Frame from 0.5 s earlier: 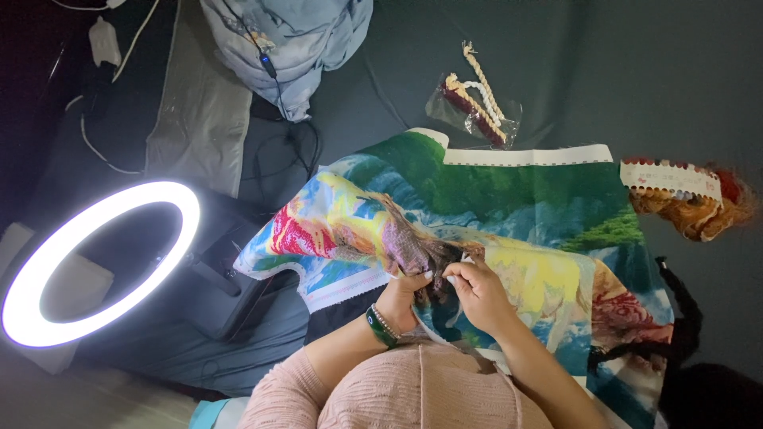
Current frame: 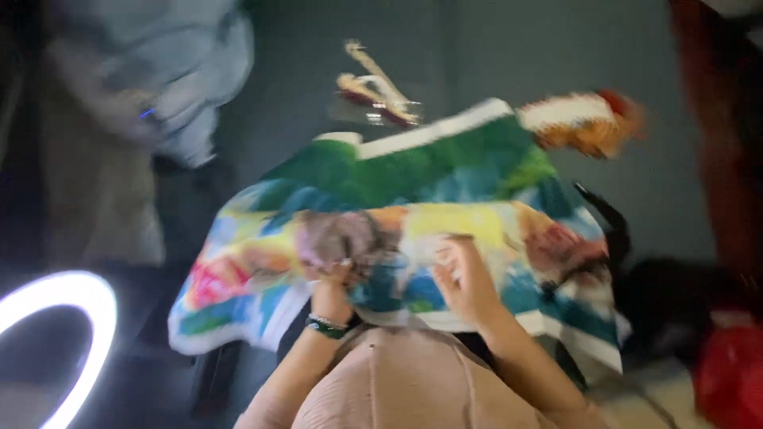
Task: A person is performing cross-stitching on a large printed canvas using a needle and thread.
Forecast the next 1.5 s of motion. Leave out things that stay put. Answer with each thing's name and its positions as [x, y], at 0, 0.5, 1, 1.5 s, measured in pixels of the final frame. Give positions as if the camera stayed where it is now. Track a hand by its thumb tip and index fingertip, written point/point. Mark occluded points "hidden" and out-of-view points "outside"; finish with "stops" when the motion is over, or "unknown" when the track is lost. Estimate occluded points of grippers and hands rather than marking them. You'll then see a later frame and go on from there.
large printed cross-stitch canvas: [417, 226] [403, 221] [421, 204] [418, 202]
left hand: [350, 279]/[353, 255] [320, 290]/[326, 270] [301, 270]/[303, 242] [298, 235]/[306, 222]
right hand: [436, 263]/[446, 243] [632, 312]/[645, 308] [563, 324]/[568, 310] [624, 361]/[646, 367]

